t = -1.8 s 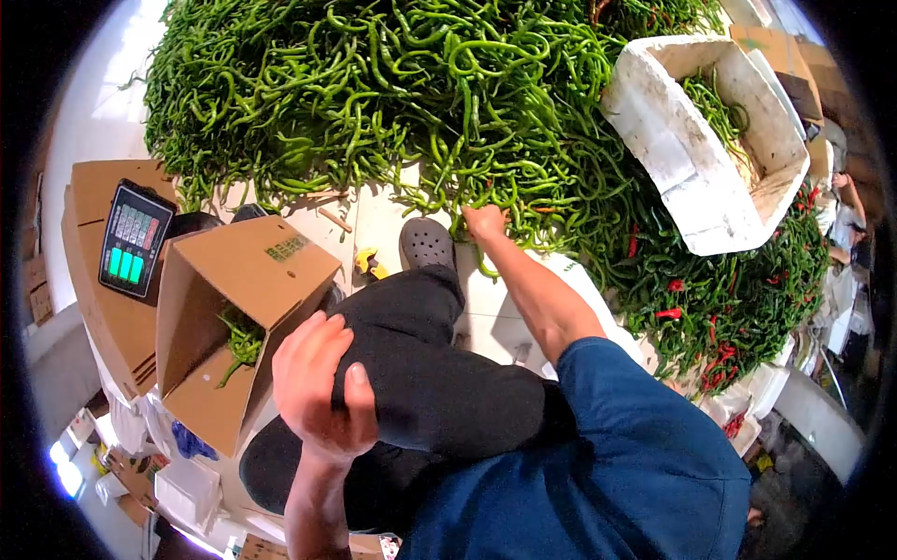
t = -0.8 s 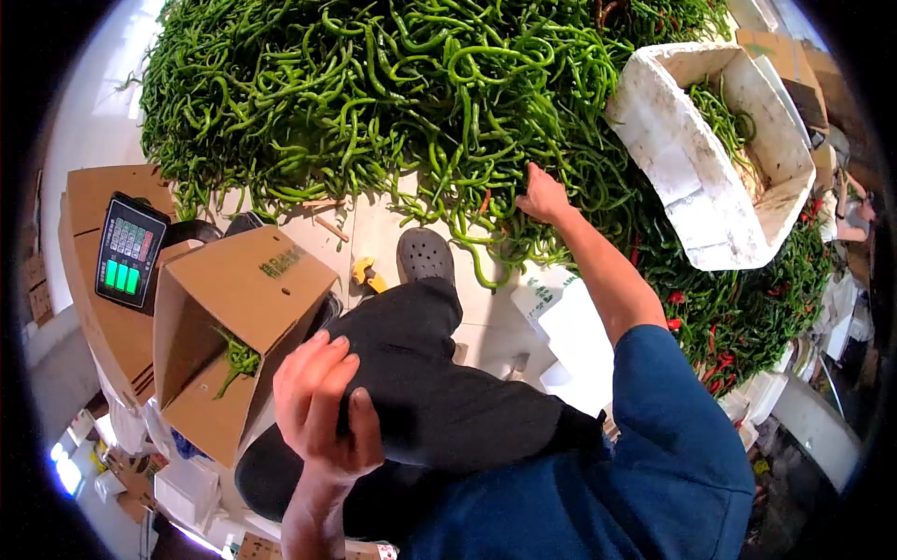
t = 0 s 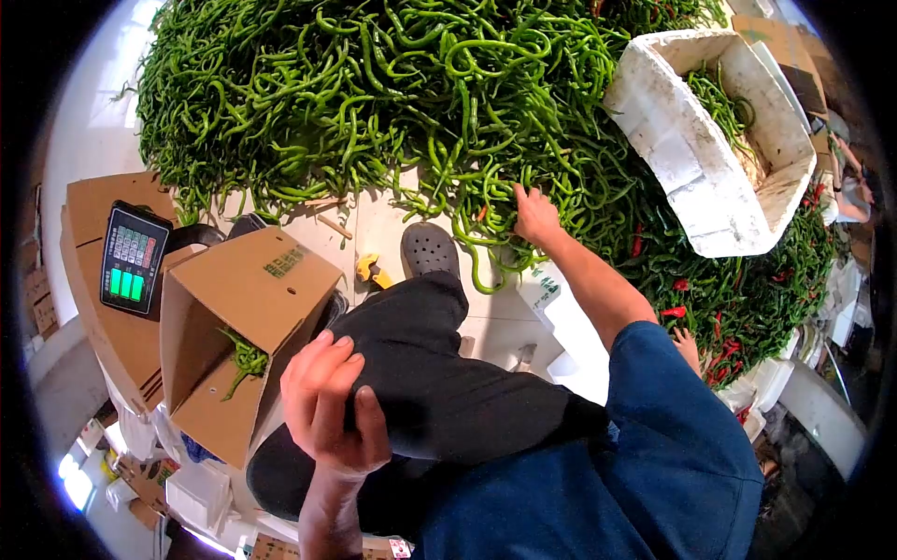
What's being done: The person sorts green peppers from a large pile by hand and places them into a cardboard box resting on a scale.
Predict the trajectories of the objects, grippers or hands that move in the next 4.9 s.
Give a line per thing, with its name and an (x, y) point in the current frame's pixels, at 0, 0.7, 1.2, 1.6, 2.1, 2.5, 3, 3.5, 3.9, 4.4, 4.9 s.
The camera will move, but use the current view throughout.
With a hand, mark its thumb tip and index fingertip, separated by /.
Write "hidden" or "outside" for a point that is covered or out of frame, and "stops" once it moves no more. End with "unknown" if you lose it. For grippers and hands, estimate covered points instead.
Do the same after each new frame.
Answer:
bunch of green peppers: (544, 207) (547, 194) (534, 162) (563, 86) hidden hidden hidden (144, 519) (153, 479) (147, 471) (139, 431)
left hand: (360, 390)/(357, 363) (348, 408)/(345, 384) (355, 421)/(341, 414) (369, 430)/(355, 424) (366, 469)/(343, 451) (329, 477)/(314, 448) (217, 505)/(215, 477) (203, 483)/(191, 469) (203, 479)/(188, 466) (168, 488)/(157, 477) (167, 447)/(156, 433)
right hand: (523, 221)/(519, 187) (511, 212)/(507, 190) (570, 181)/(545, 144) (610, 124)/(575, 66) unknown

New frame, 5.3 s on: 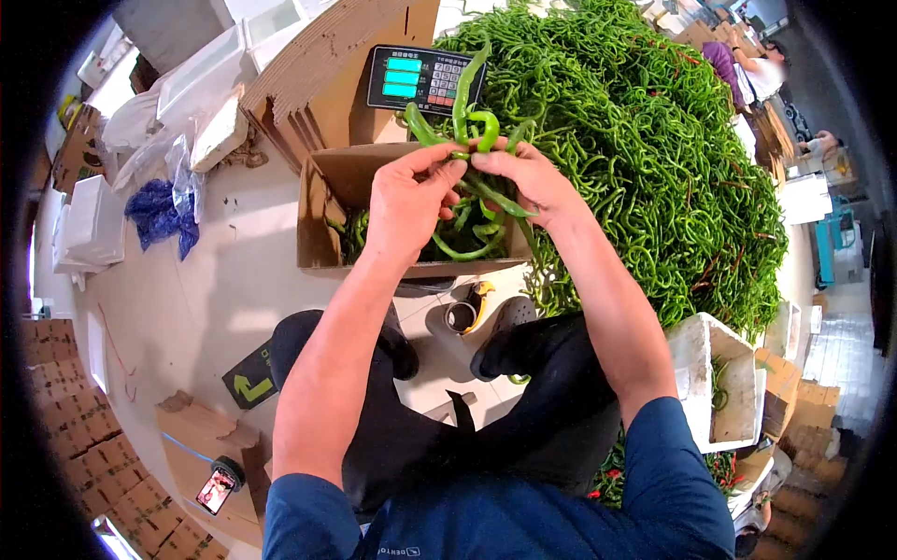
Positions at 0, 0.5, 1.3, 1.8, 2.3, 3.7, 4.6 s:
bunch of green peppers: (474, 154) (462, 165) (456, 169) (530, 158) (504, 157) hidden hidden
long light green pepper: hidden (490, 228) (445, 229) (387, 268) (389, 242) hidden hidden
short green pepper: hidden hidden (400, 162) (337, 198) (325, 185) hidden hidden
left hand: (462, 165)/(462, 154) (437, 163)/(443, 158) (368, 168)/(376, 156) (279, 185)/(290, 165) (276, 174)/(288, 162) (621, 256)/(618, 245) (615, 323)/(609, 301)
right hand: (478, 159)/(465, 151) (463, 161)/(447, 156) (450, 181)/(431, 143) (524, 129)/(495, 141) (539, 91)/(467, 134) (777, 346)/(781, 339) (626, 264)/(650, 237)

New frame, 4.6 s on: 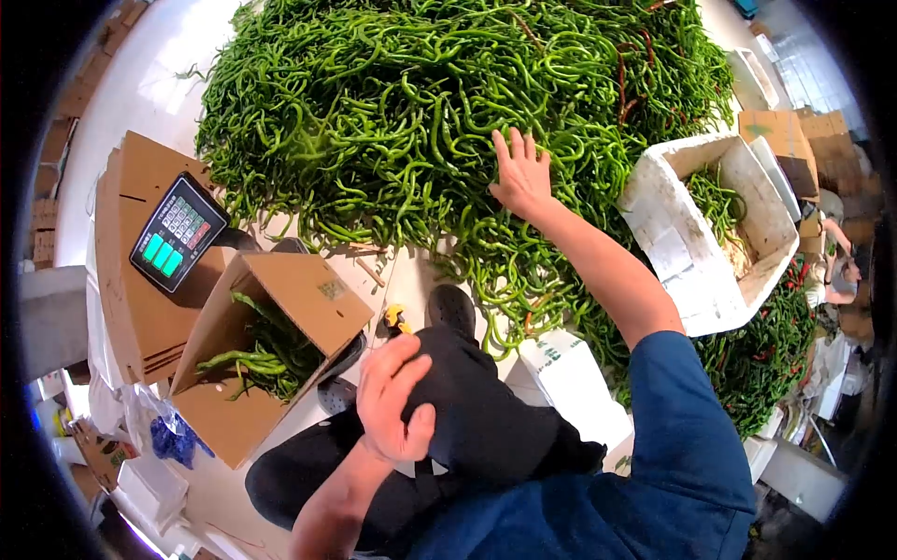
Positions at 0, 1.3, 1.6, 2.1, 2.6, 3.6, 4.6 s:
bunch of curly green peppers: hidden (483, 113) (487, 110) (528, 75) (559, 44) outside (96, 482)
left hand: (432, 404)/(422, 361) (432, 392)/(425, 352) (421, 397)/(412, 357) (424, 408)/(412, 366) (413, 410)/(403, 371) (418, 419)/(406, 387) (167, 497)/(157, 469)
right hand: (498, 185)/(499, 133) (490, 130)/(488, 122) (509, 125)/(502, 117) (536, 91)/(535, 78) (572, 50)/(571, 35) outside (89, 479)/(82, 465)

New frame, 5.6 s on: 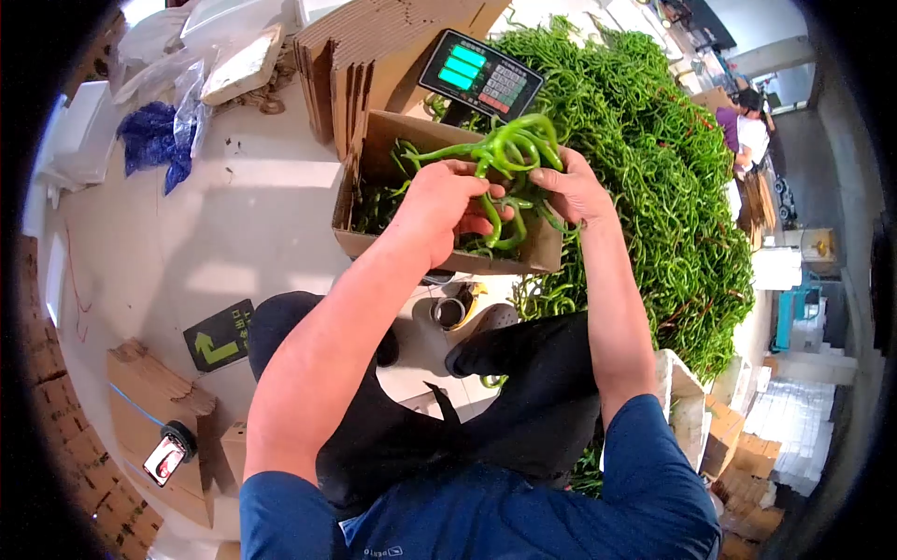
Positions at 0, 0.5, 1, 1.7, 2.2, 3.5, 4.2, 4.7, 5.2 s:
bunch of curly green peppers: (507, 161) (489, 182) (486, 171) (471, 187) (472, 208) hidden hidden hidden hidden
curved green pepper: hidden hidden hidden hidden hidden (481, 238) (534, 208) (470, 198) (440, 179)
left hand: (486, 179)/(493, 175) (469, 193)/(476, 193) (463, 183)/(469, 180) (463, 193)/(467, 188) (453, 183)/(448, 177) (473, 234)/(495, 227) (514, 224)/(504, 225) (464, 187)/(453, 190) (427, 177)/(419, 155)
right hand: (533, 170)/(519, 144) (514, 168)/(495, 165) (513, 162)/(492, 160) (513, 182)/(499, 166) (518, 180)/(511, 162) (753, 341)/(756, 337) (553, 428)/(546, 425) (546, 418)/(540, 416) (543, 413)/(537, 412)

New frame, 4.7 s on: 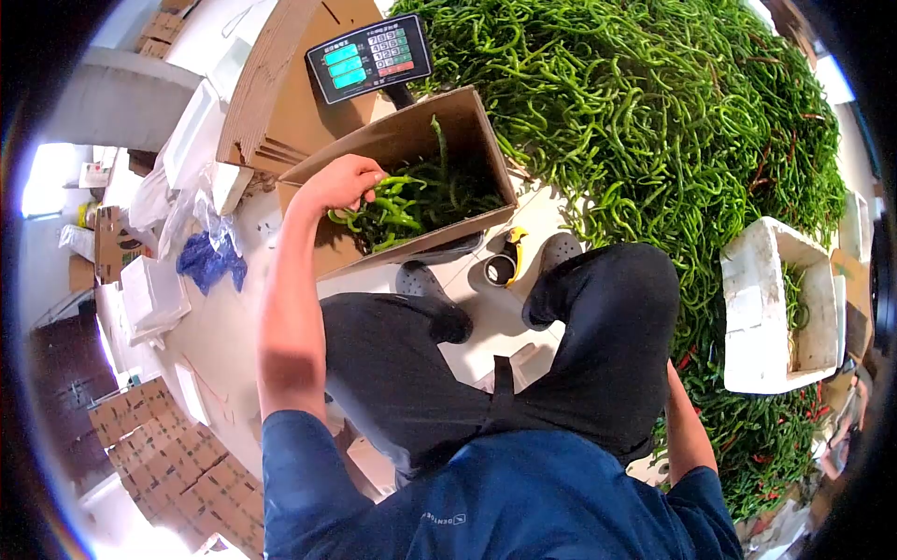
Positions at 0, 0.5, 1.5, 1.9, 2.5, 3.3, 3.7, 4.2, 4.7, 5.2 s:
curved green pepper: (398, 182) (375, 179) hidden hidden hidden hidden hidden hidden hidden hidden
bunch of long green peppers: hidden hidden hidden hidden hidden hidden (694, 179) (687, 184) (709, 198) (768, 187)
left hand: (381, 180)/(380, 185) (357, 189)/(345, 172) (437, 160)/(436, 145) (464, 151)/(461, 141) (460, 166)/(457, 154) (368, 130)/(385, 139) (386, 144)/(383, 149) (466, 136)/(468, 131) (530, 198)/(538, 192) (575, 225)/(580, 214)
right hand: (630, 352)/(626, 350) (625, 348)/(621, 346) (620, 347)/(618, 345) (606, 333)/(607, 330) (654, 244)/(660, 238) (675, 178)/(708, 174) (677, 177)/(697, 175) (676, 187)/(688, 182) (708, 204)/(712, 205) (783, 202)/(775, 197)

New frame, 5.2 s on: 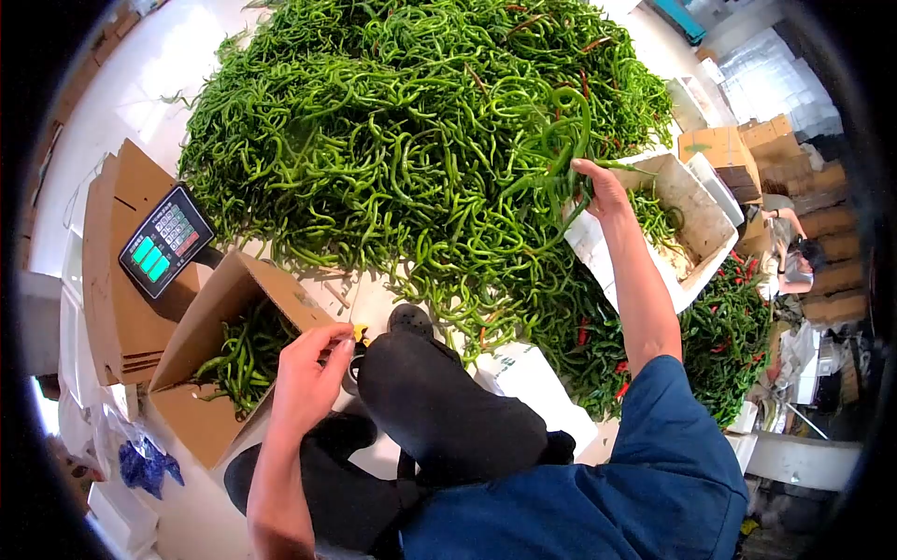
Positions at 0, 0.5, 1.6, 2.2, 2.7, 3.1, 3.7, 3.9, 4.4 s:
bunch of long green peppers: (552, 157) (480, 115) (162, 293) (175, 323) (155, 308) (180, 394) (200, 395) (200, 395) (224, 373)
thick green pepper: hidden hidden (150, 432) (770, 318) hidden hidden hidden hidden hidden
slender green pepper: hidden hidden hidden hidden hidden hidden (209, 377) (217, 372) (243, 361)
left hand: (346, 346)/(348, 331) (315, 343)/(322, 327) (138, 457)/(138, 453) (784, 384)/(745, 250) (190, 436)/(143, 427) (182, 415)/(158, 387) (195, 414)/(184, 394) (191, 416)/(182, 388) (200, 393)/(212, 381)
right hand: (574, 161)/(566, 160) (523, 129)/(464, 108) (162, 328)/(152, 302) (191, 353)/(190, 327) (205, 357)/(183, 324) (224, 402)/(204, 391) (198, 345)/(193, 344) (205, 339)/(203, 335) (231, 332)/(231, 318)

